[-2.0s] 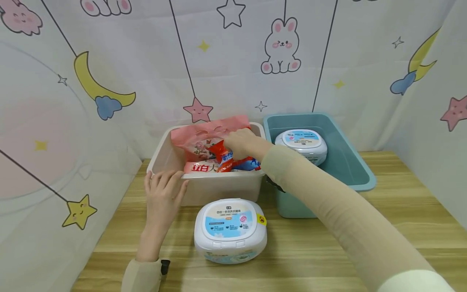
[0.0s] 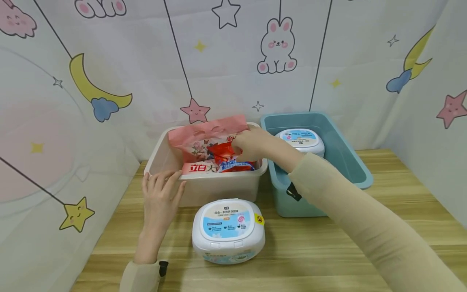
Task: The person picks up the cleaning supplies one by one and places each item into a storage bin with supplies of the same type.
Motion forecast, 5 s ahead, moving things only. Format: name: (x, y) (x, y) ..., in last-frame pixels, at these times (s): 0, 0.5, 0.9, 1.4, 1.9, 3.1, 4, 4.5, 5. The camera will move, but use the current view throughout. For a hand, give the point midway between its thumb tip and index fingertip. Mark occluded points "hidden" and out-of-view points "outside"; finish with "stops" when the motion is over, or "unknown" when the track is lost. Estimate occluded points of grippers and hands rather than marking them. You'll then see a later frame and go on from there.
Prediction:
left hand: (181, 177) (181, 177) (182, 177) (184, 176) (186, 177) (204, 184) (222, 196) (230, 202) (235, 212)
right hand: (235, 159) (239, 160) (243, 160) (249, 162) (259, 163) (285, 164) (306, 164) (318, 163) (329, 163)

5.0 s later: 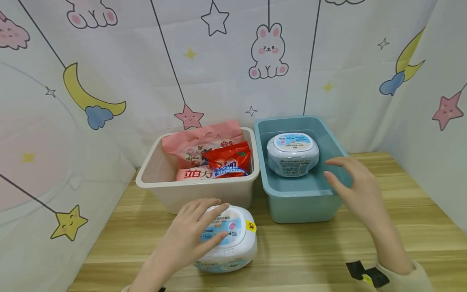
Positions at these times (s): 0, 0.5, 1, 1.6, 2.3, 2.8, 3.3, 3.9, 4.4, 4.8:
left hand: (225, 218) (229, 225) (230, 229) (230, 232) stops
right hand: (320, 167) (328, 169) (334, 168) (342, 169) (346, 169) (347, 170) (348, 171) (351, 174) stops

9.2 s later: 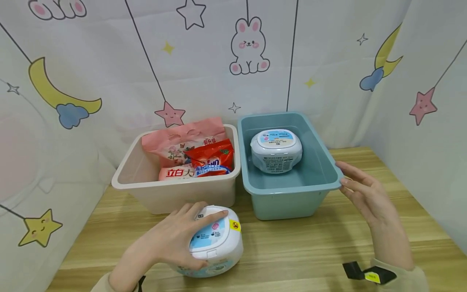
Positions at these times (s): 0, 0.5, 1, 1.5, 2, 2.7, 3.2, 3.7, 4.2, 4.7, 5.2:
white laundry pod box with blue label and yellow sticker: (207, 240) (207, 237) (208, 235) (208, 235) (209, 233) (211, 230) (211, 230) (210, 228) (211, 226) (213, 222) (215, 215)

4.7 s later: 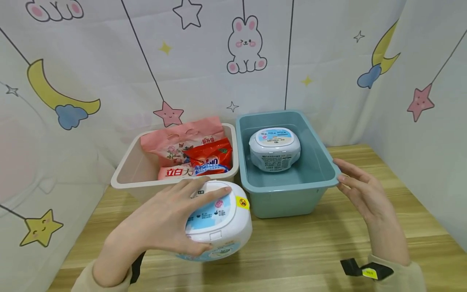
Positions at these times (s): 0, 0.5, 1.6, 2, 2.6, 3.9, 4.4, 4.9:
white laundry pod box with blue label and yellow sticker: (211, 221) (213, 214) (223, 202) (224, 196) (222, 189) (240, 165) (252, 157) (263, 153)
left hand: (217, 216) (219, 210) (227, 198) (228, 190) (227, 183) (247, 159) (260, 151) (271, 145)

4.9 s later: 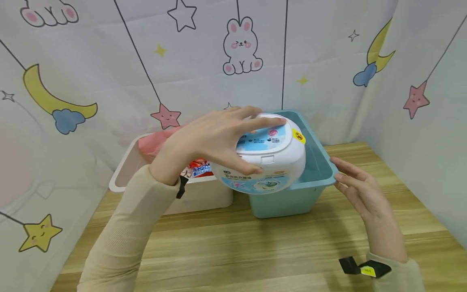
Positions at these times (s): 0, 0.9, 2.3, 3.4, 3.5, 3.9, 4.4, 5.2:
white laundry pod box with blue label and yellow sticker: (259, 153) (269, 138) (281, 148) (286, 161) (285, 162) (286, 165) (284, 168) (281, 171)
left hand: (266, 146) (280, 130) (291, 141) (295, 157) (296, 159) (297, 161) (295, 165) (291, 168)

